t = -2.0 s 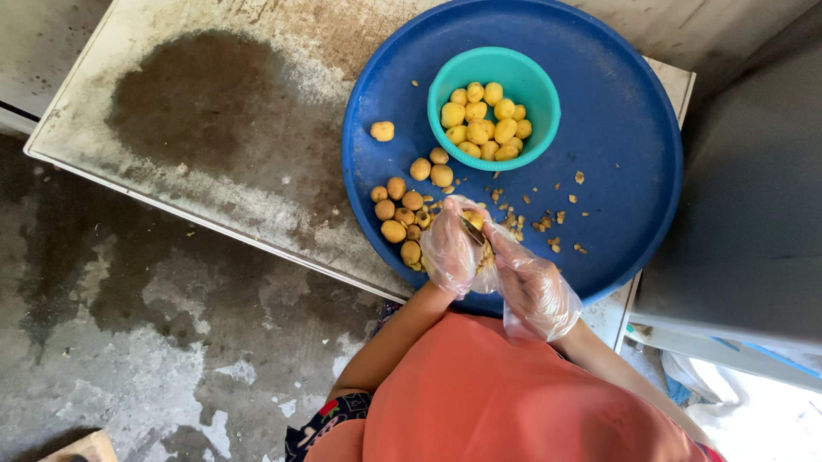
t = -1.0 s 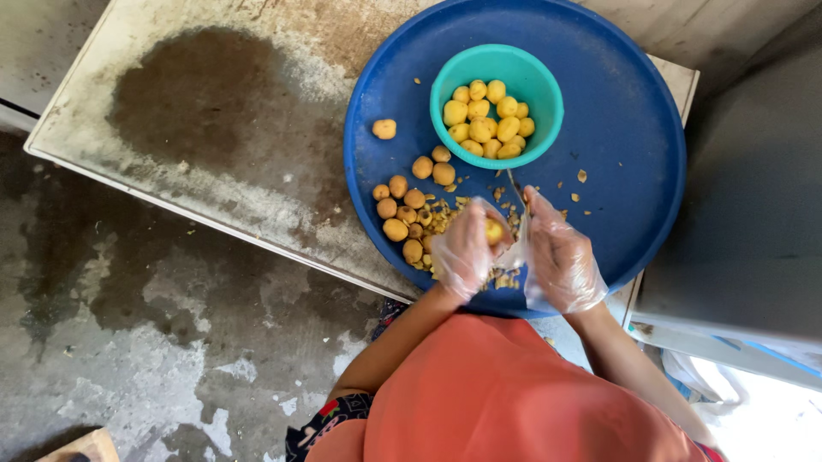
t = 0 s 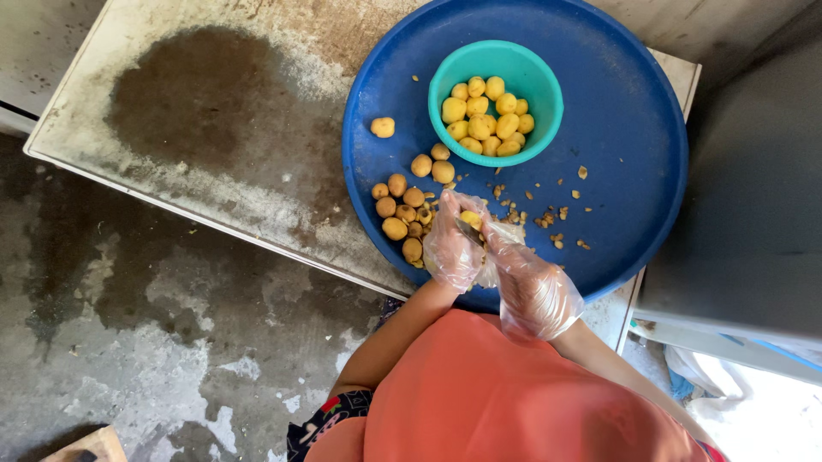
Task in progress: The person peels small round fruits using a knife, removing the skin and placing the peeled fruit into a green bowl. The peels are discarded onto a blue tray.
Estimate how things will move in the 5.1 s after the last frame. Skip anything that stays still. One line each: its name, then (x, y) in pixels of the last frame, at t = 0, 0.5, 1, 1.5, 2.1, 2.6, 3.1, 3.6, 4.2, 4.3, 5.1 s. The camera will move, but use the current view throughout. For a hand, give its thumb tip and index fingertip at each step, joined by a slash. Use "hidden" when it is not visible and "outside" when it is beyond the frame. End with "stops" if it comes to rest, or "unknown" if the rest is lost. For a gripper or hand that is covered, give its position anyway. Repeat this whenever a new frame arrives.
small round yellow fruit: (470, 219) (486, 231) (493, 242) (474, 224) (478, 222) (480, 219) (473, 215) (477, 203) (493, 206) (494, 211) (499, 223)
small paring knife: (477, 236) (496, 212) (492, 216) (474, 234) (476, 227) (479, 223) (508, 219) (532, 216) (503, 229) (502, 232) (512, 225)
left hand: (486, 214)/(462, 201) (506, 224)/(483, 214) (516, 228)/(494, 215) (458, 196)/(475, 212) (458, 198)/(475, 212) (466, 208)/(456, 189) (476, 216)/(468, 195) (467, 206)/(479, 190) (491, 230)/(484, 219) (498, 230)/(491, 218) (494, 229)/(501, 204)
right hand: (498, 260)/(487, 232) (516, 240)/(510, 215) (505, 245)/(500, 213) (493, 263)/(483, 238) (498, 255)/(491, 226) (498, 248)/(490, 217) (526, 228)/(515, 218) (541, 230)/(517, 235) (523, 244)/(525, 245) (518, 247)/(524, 249) (529, 238)/(540, 249)

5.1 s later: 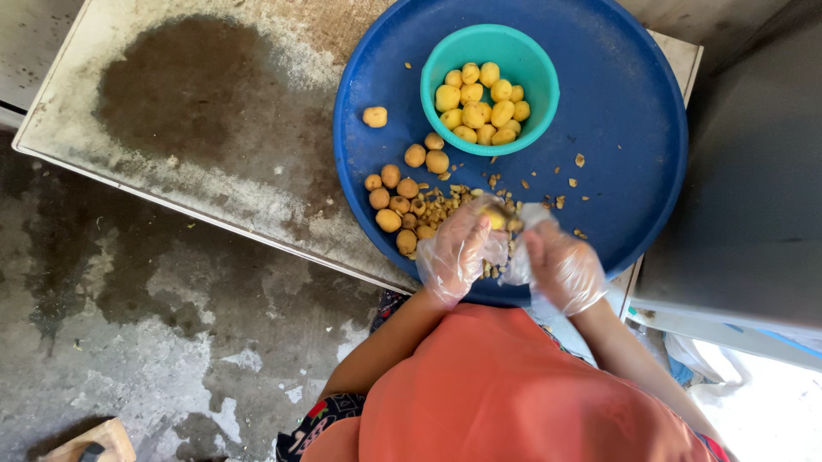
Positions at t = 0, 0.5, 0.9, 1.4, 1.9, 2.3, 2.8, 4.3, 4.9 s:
small round yellow fruit: (495, 218) (497, 215) (494, 219) (499, 220) (498, 236) (496, 233) (496, 224) (478, 233) (482, 232)
small paring knife: (509, 218) (500, 228) (525, 219) (505, 231) (513, 232) (513, 229) (500, 238) (496, 238) (493, 241)
left hand: (490, 224)/(497, 198) (490, 227)/(492, 203) (487, 221)/(493, 204) (495, 228)/(496, 207) (490, 234)/(495, 217) (489, 242)/(485, 217) (493, 238)/(500, 208) (487, 237)/(469, 219) (493, 238)/(475, 226)
right hand: (526, 231)/(538, 242) (520, 245)/(529, 255) (542, 237)/(551, 259) (525, 247)/(534, 267) (537, 254)/(537, 258) (530, 251)/(535, 261) (519, 256)/(524, 267) (524, 260)/(527, 258) (517, 260)/(519, 256)

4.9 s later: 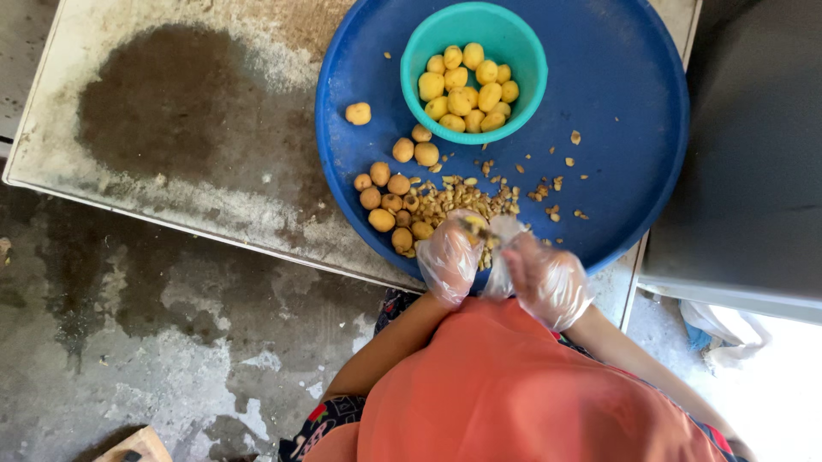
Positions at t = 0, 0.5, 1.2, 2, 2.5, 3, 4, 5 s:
small round yellow fruit: (474, 225) (477, 232) (475, 226) (473, 216) (494, 216) (494, 214) (484, 225) (485, 222)
small paring knife: (485, 234) (487, 235) (488, 237) (487, 242) (505, 211) (501, 228) (533, 215) (523, 222)
left hand: (486, 230)/(467, 219) (470, 223)/(468, 221) (474, 224)/(465, 212) (469, 219)/(460, 208) (496, 228)/(495, 212) (507, 247)/(496, 213) (482, 234)/(498, 210) (481, 230)/(478, 204)
right hand: (511, 252)/(513, 247) (527, 238)/(536, 242) (508, 259)/(512, 259) (506, 257)/(510, 269) (527, 233)/(522, 255) (518, 242)/(524, 251) (552, 234)/(558, 248) (538, 231)/(546, 239)

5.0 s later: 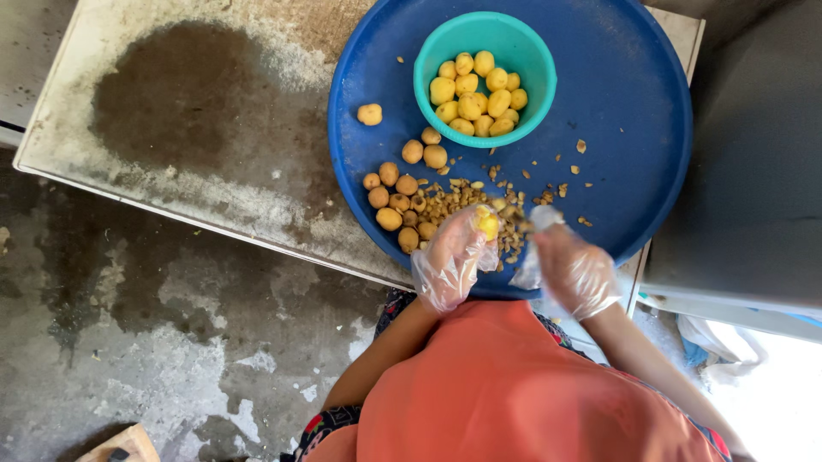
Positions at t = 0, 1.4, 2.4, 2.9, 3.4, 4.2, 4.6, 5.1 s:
small paring knife: (524, 226) (507, 250) (507, 245) (507, 243) (502, 251) (519, 238) (502, 244) (506, 236)
left hand: (483, 233)/(480, 207) (486, 251)/(484, 225) (494, 246)/(490, 211) (481, 239)/(496, 207) (506, 248)/(495, 221) (495, 252)/(481, 223) (507, 249)/(488, 222) (494, 249)/(492, 218)
right hand: (538, 234)/(546, 243) (528, 263)/(533, 274) (529, 260)/(540, 269) (530, 257)/(535, 266) (520, 264)/(532, 271) (541, 251)/(553, 255) (529, 263)/(533, 268) (531, 256)/(539, 269)

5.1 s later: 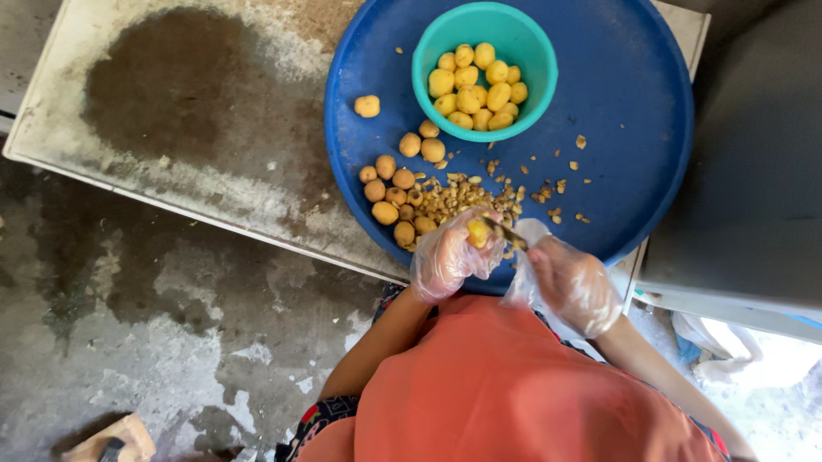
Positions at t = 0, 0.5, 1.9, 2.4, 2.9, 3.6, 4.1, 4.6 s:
small round yellow fruit: (478, 232) (481, 234) (431, 239) (418, 246) (415, 241) (448, 232) (453, 229) (455, 225)
small paring knife: (507, 232) (492, 239) (455, 217) (440, 212) (445, 200) (465, 219) (459, 233) (460, 236)
left hand: (496, 245)/(495, 214) (500, 246)/(485, 221) (420, 241)/(431, 222) (400, 241)/(418, 231) (434, 254)/(413, 225) (444, 250)/(442, 218) (453, 244)/(446, 213) (455, 237)/(452, 211)
right hand: (533, 253)/(540, 266) (517, 255)/(522, 266) (468, 231)/(453, 207) (466, 226)/(444, 206) (480, 233)/(457, 198) (494, 241)/(469, 223) (492, 246)/(478, 239) (491, 253)/(474, 235)

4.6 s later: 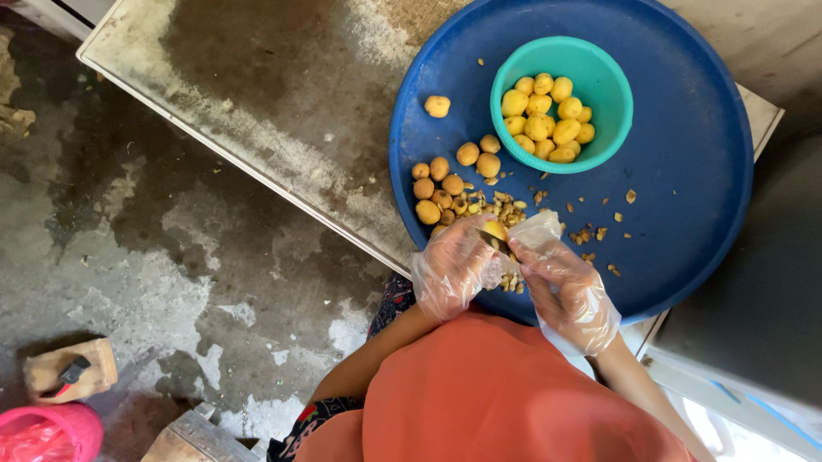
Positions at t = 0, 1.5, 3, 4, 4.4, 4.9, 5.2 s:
small round yellow fruit: (493, 232) (510, 232) (518, 239) (521, 238) (524, 233) (516, 227) (507, 219)
small paring knife: (497, 244) (520, 239) (522, 248) (534, 243) (525, 243) (549, 221) (514, 232)
left hand: (490, 243)/(493, 218) (509, 247)/(509, 217) (520, 256)/(516, 229) (518, 248)/(527, 219) (519, 250)/(528, 217) (513, 234)/(521, 208) (501, 229)/(503, 206)
right hand: (523, 268)/(513, 246) (540, 267)/(552, 257) (544, 274)/(537, 252) (548, 270)/(548, 254) (544, 270)/(541, 239) (561, 246)/(560, 221) (534, 260)/(531, 230)

